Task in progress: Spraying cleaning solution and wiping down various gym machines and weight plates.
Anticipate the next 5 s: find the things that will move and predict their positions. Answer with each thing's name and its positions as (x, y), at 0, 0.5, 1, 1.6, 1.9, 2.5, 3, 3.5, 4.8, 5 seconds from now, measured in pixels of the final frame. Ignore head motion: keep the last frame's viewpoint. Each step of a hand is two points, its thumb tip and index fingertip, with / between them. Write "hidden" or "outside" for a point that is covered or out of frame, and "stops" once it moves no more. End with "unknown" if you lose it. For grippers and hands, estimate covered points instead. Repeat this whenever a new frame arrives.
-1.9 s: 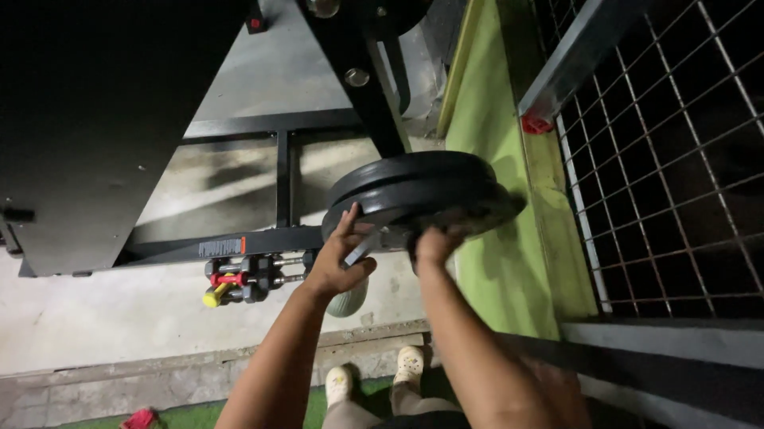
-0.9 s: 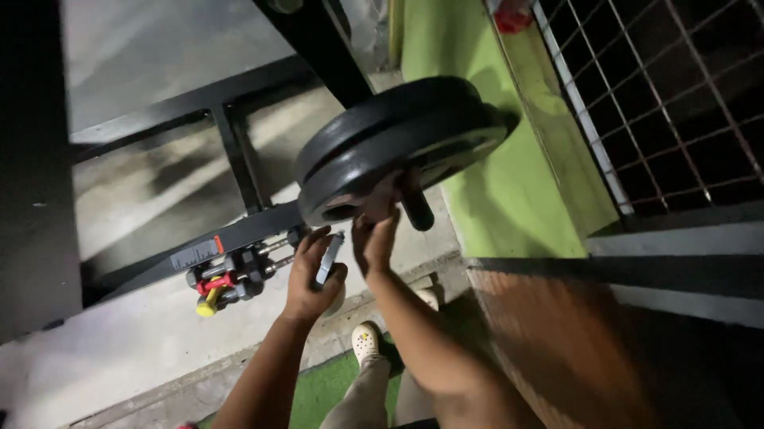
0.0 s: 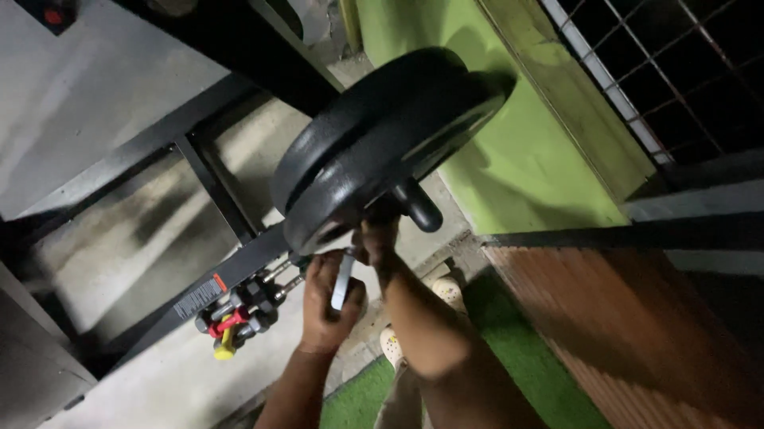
translucent spray bottle with grey trigger: (343, 305) (361, 299) (404, 271) (418, 270) (399, 270) (403, 279) (408, 284) (377, 269) (294, 381) (197, 402)
brown cleaning cloth: (380, 217) (386, 224) (449, 167) (474, 141) (414, 215) (413, 192) (461, 207) (331, 179) (389, 134) (277, 100)
left hand: (354, 291)/(344, 255) (374, 285)/(368, 252) (414, 256)/(403, 217) (426, 257)/(417, 219) (407, 254)/(396, 220) (412, 265)/(396, 234) (413, 266)/(397, 232) (386, 257)/(364, 221) (285, 348)/(230, 322) (175, 360)/(87, 321)
right hand: (359, 218)/(363, 206) (388, 222)/(383, 208) (429, 172)/(441, 155) (445, 166)/(455, 157) (416, 231)/(419, 210) (410, 219)/(404, 205) (457, 205)/(454, 197) (362, 186)/(343, 170) (398, 115)/(398, 105) (297, 74)/(288, 54)

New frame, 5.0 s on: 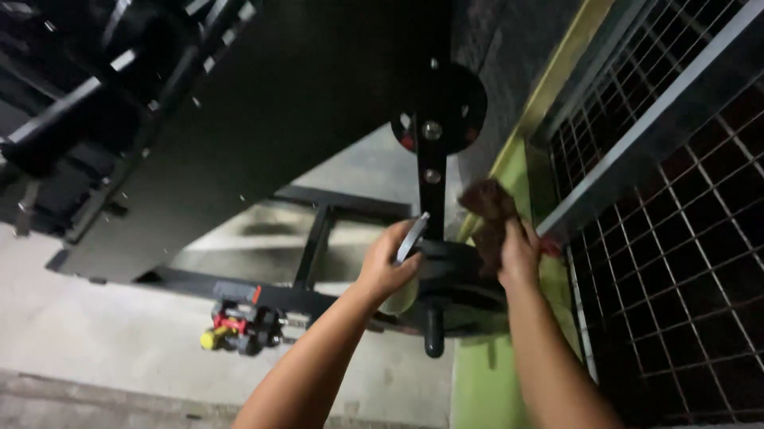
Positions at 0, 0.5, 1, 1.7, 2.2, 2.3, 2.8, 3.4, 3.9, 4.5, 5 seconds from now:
translucent spray bottle with grey trigger: (402, 279) (378, 172) (378, 172) (374, 239) (312, 146) (297, 127) (262, 127) (247, 124) (216, 187) outside outside
brown cleaning cloth: (489, 218) (425, 14) (428, 71) (422, 189) outside outside outside outside (301, 1) (60, 118) (45, 119)
left hand: (418, 258)/(415, 222) (407, 133)/(409, 96) (403, 140)/(404, 109) (393, 207)/(387, 185) (332, 102)/(329, 67) (319, 81)/(318, 47) (285, 91)/(290, 59) (267, 81)/(268, 50) (226, 142)/(216, 111) outside outside
right hand: (510, 219)/(507, 210) (433, 43)/(432, 1) (434, 96)/(429, 72) (445, 199)/(435, 180) outside (336, 5)/outside outside outside (299, 21)/(293, 5) (86, 97)/(69, 97) (46, 123)/(45, 116)

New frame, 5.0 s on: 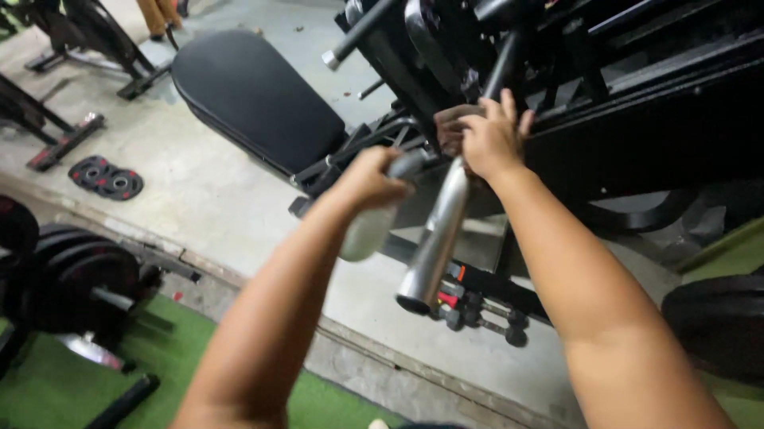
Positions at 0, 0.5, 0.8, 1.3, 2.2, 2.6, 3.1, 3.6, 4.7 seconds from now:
translucent spray bottle with grey trigger: (374, 217) (393, 232) (399, 240) (378, 192) (377, 147) (393, 135) (399, 114) (416, 133) (392, 127)
brown cleaning cloth: (461, 129) (460, 160) (464, 166) (450, 128) (480, 130) (488, 86) (482, 111) (519, 167) (484, 131)
left hand: (408, 190)/(407, 170) (426, 199)/(427, 185) (437, 201)/(438, 180) (410, 171)/(419, 152) (407, 131)/(421, 122) (417, 128)/(432, 114) (427, 105)/(442, 91) (453, 132)/(469, 130) (423, 117)/(433, 117)
right hand: (464, 133)/(458, 125) (441, 202)/(435, 195) (437, 208)/(444, 180) (439, 155)/(444, 132) (472, 131)/(473, 116) (487, 93)/(491, 75) (473, 128)/(493, 102) (518, 162)/(531, 156) (478, 117)/(475, 105)

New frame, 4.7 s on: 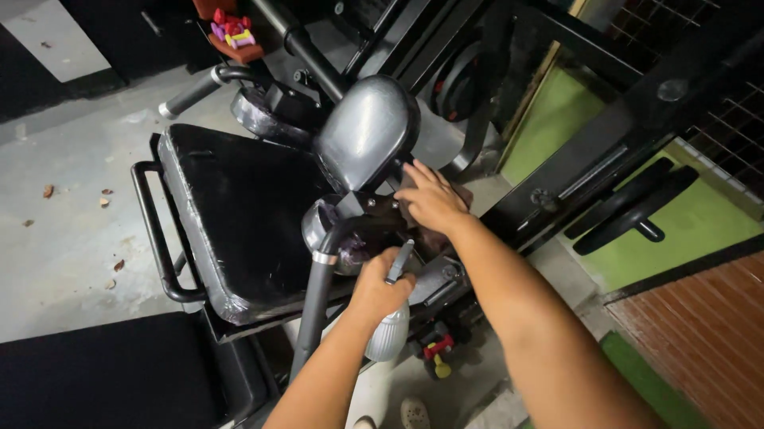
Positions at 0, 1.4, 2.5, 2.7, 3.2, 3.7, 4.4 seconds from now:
translucent spray bottle with grey trigger: (390, 318) (445, 272) (454, 239) (452, 217) (467, 177) (476, 233) (496, 227)
brown cleaning cloth: (439, 214) (501, 213) (479, 221) (475, 222) (528, 126) (535, 224) (567, 143)
left hand: (409, 276)/(408, 262) (481, 238)/(476, 226) (489, 212)/(484, 201) (483, 181)/(481, 157) (505, 131)/(496, 108) (523, 209)/(516, 199) (537, 200)/(538, 179)
right hand: (418, 207)/(398, 197) (496, 217)/(499, 196) (468, 232)/(464, 230) (477, 217)/(472, 207) (555, 122)/(545, 116) (540, 220)/(532, 215) (583, 158)/(586, 147)

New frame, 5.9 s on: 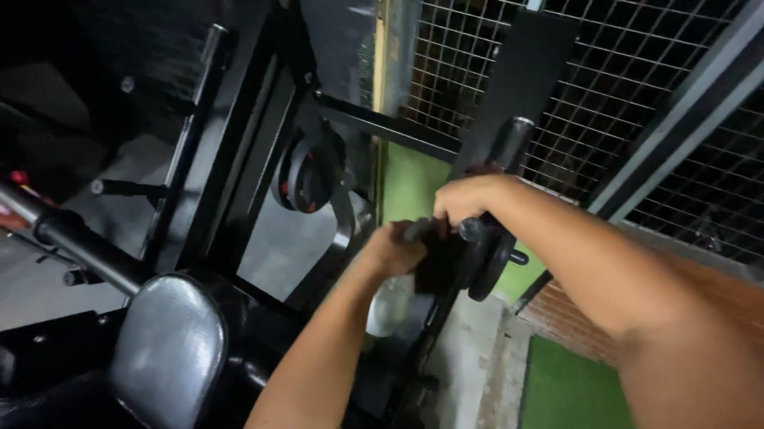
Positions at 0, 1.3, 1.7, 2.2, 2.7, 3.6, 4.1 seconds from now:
translucent spray bottle with grey trigger: (393, 292) (398, 262) (385, 262) (369, 279) (338, 303) (307, 400) outside
brown cleaning cloth: (446, 244) (460, 158) (454, 185) (446, 204) (385, 278) (368, 369) (321, 346)
left hand: (419, 243)/(417, 233) (437, 216)/(436, 200) (423, 217)/(422, 204) (403, 239)/(404, 212) (368, 263)/(361, 241) (331, 350)/(328, 328) outside/(283, 415)
right hand: (459, 230)/(444, 232) (455, 206)/(481, 160) (445, 195)/(482, 169) (448, 203)/(473, 170) (376, 312)/(374, 265) (373, 405)/(365, 364) (329, 397)/(312, 376)

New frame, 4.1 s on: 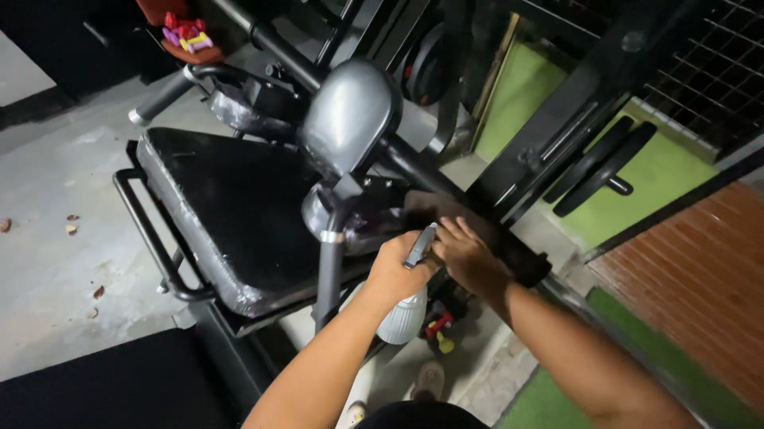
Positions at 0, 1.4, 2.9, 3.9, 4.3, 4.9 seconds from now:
translucent spray bottle with grey trigger: (406, 304) (348, 193) (311, 246) (320, 289) (296, 320) (338, 317)
brown cleaning cloth: (439, 217) (416, 167) (411, 147) (381, 185) (383, 193) (423, 195)
left hand: (431, 261)/(431, 246) (382, 184)/(369, 180) (350, 214)/(349, 207) (347, 245)/(350, 220) (324, 266)/(327, 234) (347, 262)/(342, 228)
right hand: (444, 260)/(430, 241) (410, 180)/(404, 171) (426, 142)/(409, 138) (378, 212)/(378, 195) (380, 211)/(378, 197) (418, 203)/(422, 200)

